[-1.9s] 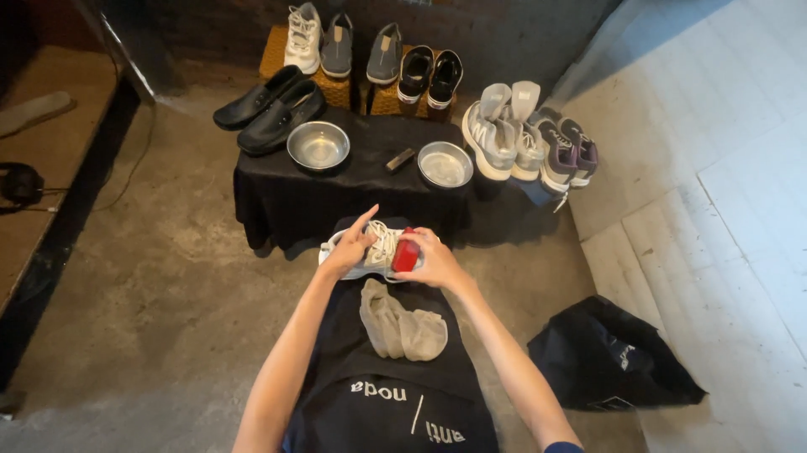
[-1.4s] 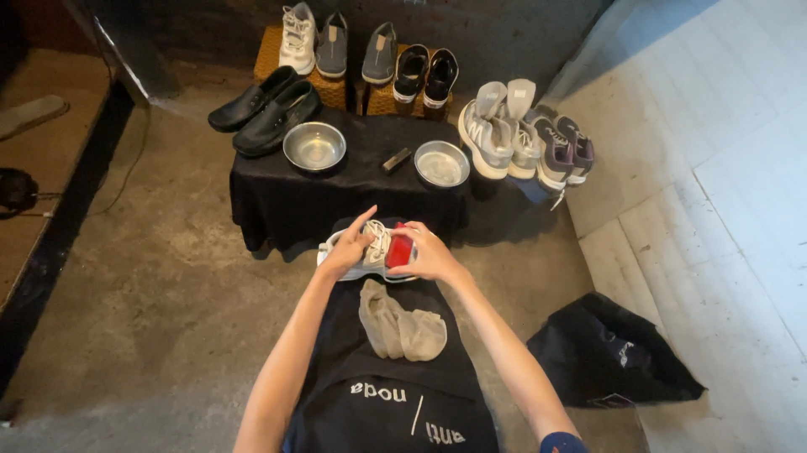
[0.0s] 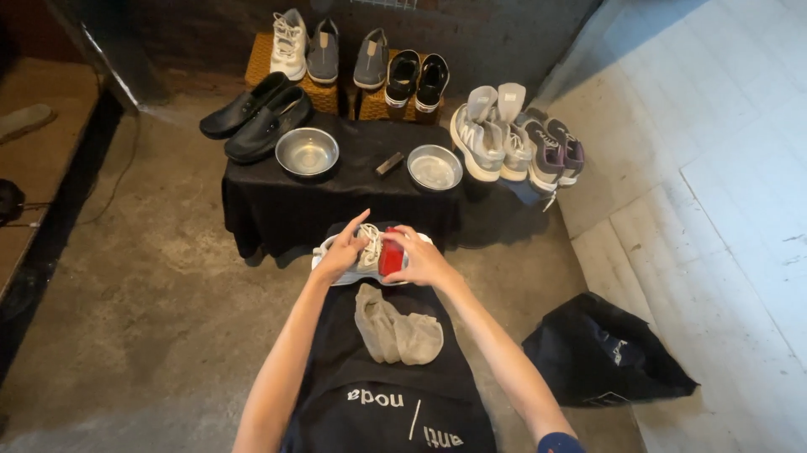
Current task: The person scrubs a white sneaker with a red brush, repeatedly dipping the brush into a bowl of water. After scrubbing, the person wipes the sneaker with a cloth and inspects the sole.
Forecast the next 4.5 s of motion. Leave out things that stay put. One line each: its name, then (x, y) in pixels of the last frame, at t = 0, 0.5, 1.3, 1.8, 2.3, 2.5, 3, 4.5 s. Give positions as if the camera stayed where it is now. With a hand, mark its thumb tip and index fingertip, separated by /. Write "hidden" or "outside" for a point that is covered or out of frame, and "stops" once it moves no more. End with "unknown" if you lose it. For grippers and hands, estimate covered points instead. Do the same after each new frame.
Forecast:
red brush: (391, 257) (396, 257) (402, 250) (403, 253) (406, 250) (409, 234) (405, 231) (390, 227)
right hand: (383, 287)/(380, 237) (387, 288)/(385, 238) (394, 282)/(393, 228) (399, 282)/(392, 231) (402, 280)/(393, 230) (404, 263)/(399, 209) (395, 260)/(399, 209) (377, 253)/(385, 208)

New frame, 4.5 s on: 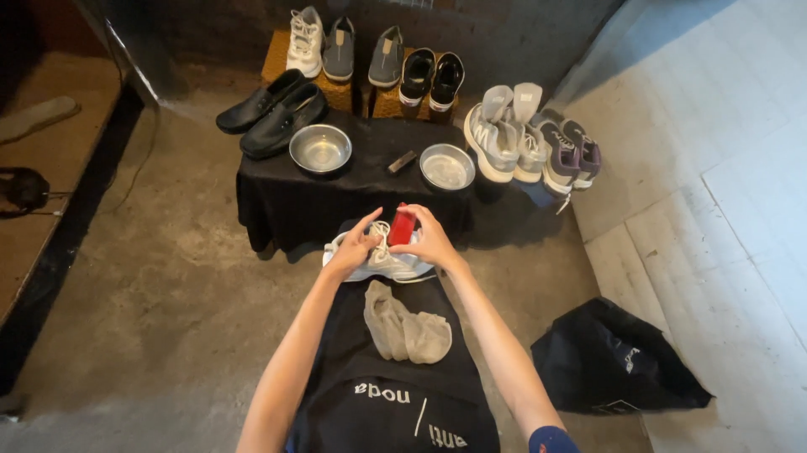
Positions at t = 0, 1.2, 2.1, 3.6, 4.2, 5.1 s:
red brush: (402, 226) (401, 253) (405, 251) (418, 242) stops
right hand: (388, 253)/(397, 208) (397, 285)/(390, 232) (402, 281)/(394, 229) (415, 271)/(406, 220) (416, 264)/(408, 211) (414, 270)/(407, 213)

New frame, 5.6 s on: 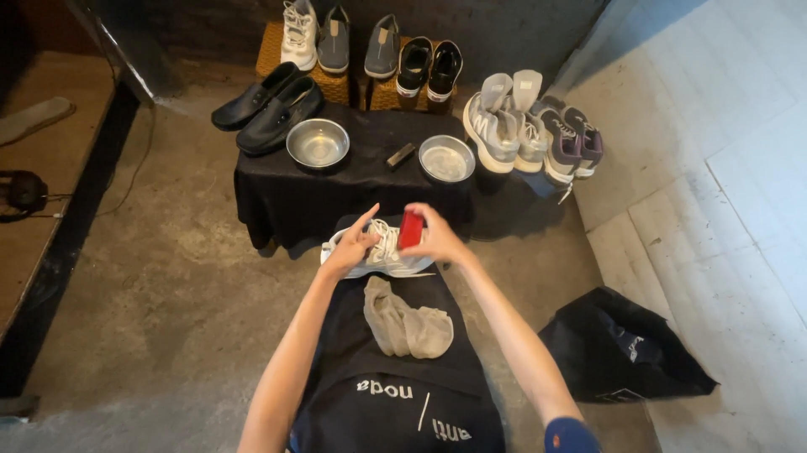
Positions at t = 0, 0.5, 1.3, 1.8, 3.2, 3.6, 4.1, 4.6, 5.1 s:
red brush: (410, 230) (395, 237) (385, 242) (383, 235) (406, 235) (407, 239) (402, 250) (409, 235) (419, 227)
left hand: (378, 238)/(377, 206) (374, 242)/(372, 206) (373, 230)/(368, 205) (370, 226)/(367, 205) (373, 219)/(369, 206) (375, 221)/(370, 206) (385, 242)/(373, 203) stops
right hand: (396, 260)/(405, 207) (384, 265)/(390, 213) (376, 271)/(376, 219) (375, 267)/(375, 216) (394, 258)/(407, 217) (400, 265)/(402, 222) (396, 282)/(394, 229) (407, 265)/(401, 215) (418, 258)/(412, 211)

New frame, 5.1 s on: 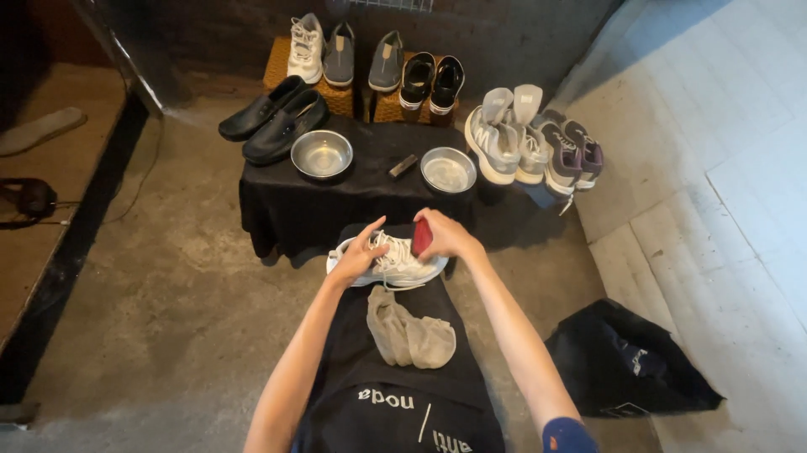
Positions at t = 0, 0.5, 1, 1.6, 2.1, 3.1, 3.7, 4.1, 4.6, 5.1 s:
white sneaker: (388, 258) (388, 260) (385, 259) (383, 259) (385, 255) (354, 242) (364, 228) (389, 229) (393, 237) (381, 242)
red brush: (421, 237) (418, 236) (410, 235) (408, 255) (462, 190) (402, 169) stops
gray-beige cloth: (410, 333) (410, 333) (410, 333) (410, 333) (410, 333) (410, 333) (410, 333) (401, 334) (434, 278) (408, 242)
left hand: (390, 248)/(385, 214) (391, 247)/(386, 212) (389, 244)/(385, 211) (387, 246)/(383, 213) (375, 241)/(370, 215) (335, 236)/(329, 218) (351, 221)/(346, 209) (379, 229)/(369, 206) (383, 219)/(376, 204) (380, 227)/(374, 211)
right hand: (420, 267)/(415, 220) (414, 266)/(413, 219) (405, 268)/(406, 219) (404, 287)/(403, 236) (451, 202)/(466, 180) (387, 183)/(410, 165) (397, 187)/(423, 171) (397, 308)/(398, 282) (432, 255)/(437, 237) (383, 247)/(387, 235)

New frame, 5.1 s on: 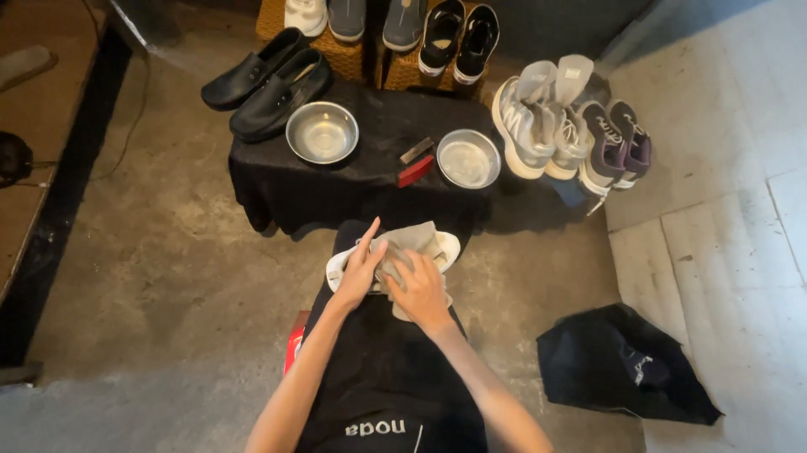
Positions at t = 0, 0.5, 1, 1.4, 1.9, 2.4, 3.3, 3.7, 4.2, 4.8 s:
gray-beige cloth: (414, 258) (439, 266) (443, 254) (441, 257) (439, 258) (437, 263) (438, 269) (433, 276) (429, 276) (415, 273)
right hand: (385, 273)/(390, 260) (428, 258)/(442, 233) (428, 251)/(440, 248) (410, 267)/(419, 260) (410, 264)/(410, 254) (412, 262)/(408, 248) (412, 268)/(423, 263) (427, 259)/(428, 244) (409, 266)/(422, 265) (403, 254)/(400, 242)

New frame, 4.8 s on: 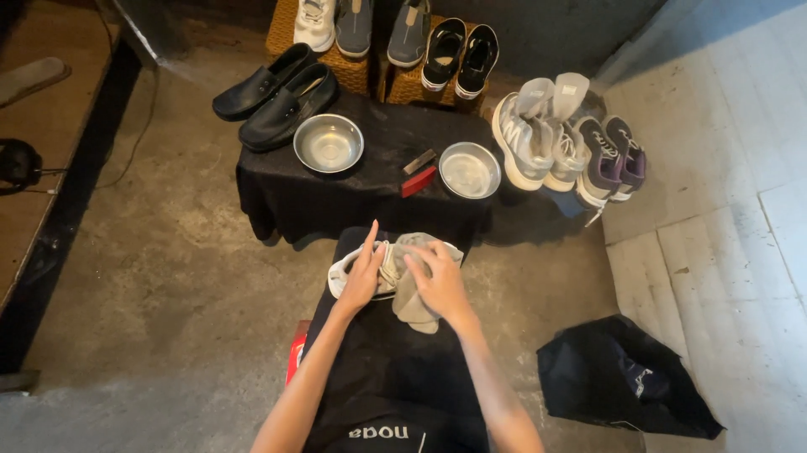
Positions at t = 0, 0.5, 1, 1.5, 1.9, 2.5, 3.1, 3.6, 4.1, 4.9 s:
white sneaker: (388, 268) (389, 269) (385, 267) (390, 266) (398, 266) (397, 264) (404, 240) (410, 256) (467, 225) (434, 232)
gray-beige cloth: (417, 278) (421, 281) (416, 276) (421, 275) (440, 280) (427, 309) (424, 367) (426, 366) (436, 362) (420, 366)
left hand: (384, 250)/(379, 222) (385, 248)/(381, 223) (387, 246)/(380, 218) (389, 249)/(382, 223) (388, 245)/(381, 222) (389, 254)/(378, 217) (367, 229)/(355, 198) (376, 244)/(374, 226) (434, 397)/(430, 345) (414, 357)/(415, 312)
right hand: (406, 259)/(404, 248) (393, 273)/(395, 265) (390, 272)/(397, 266) (397, 274)/(399, 260) (457, 254)/(466, 254) (422, 326)/(424, 320) (423, 341)/(428, 318) (408, 290)/(443, 243) (440, 243)/(502, 230) (407, 255)/(468, 235)

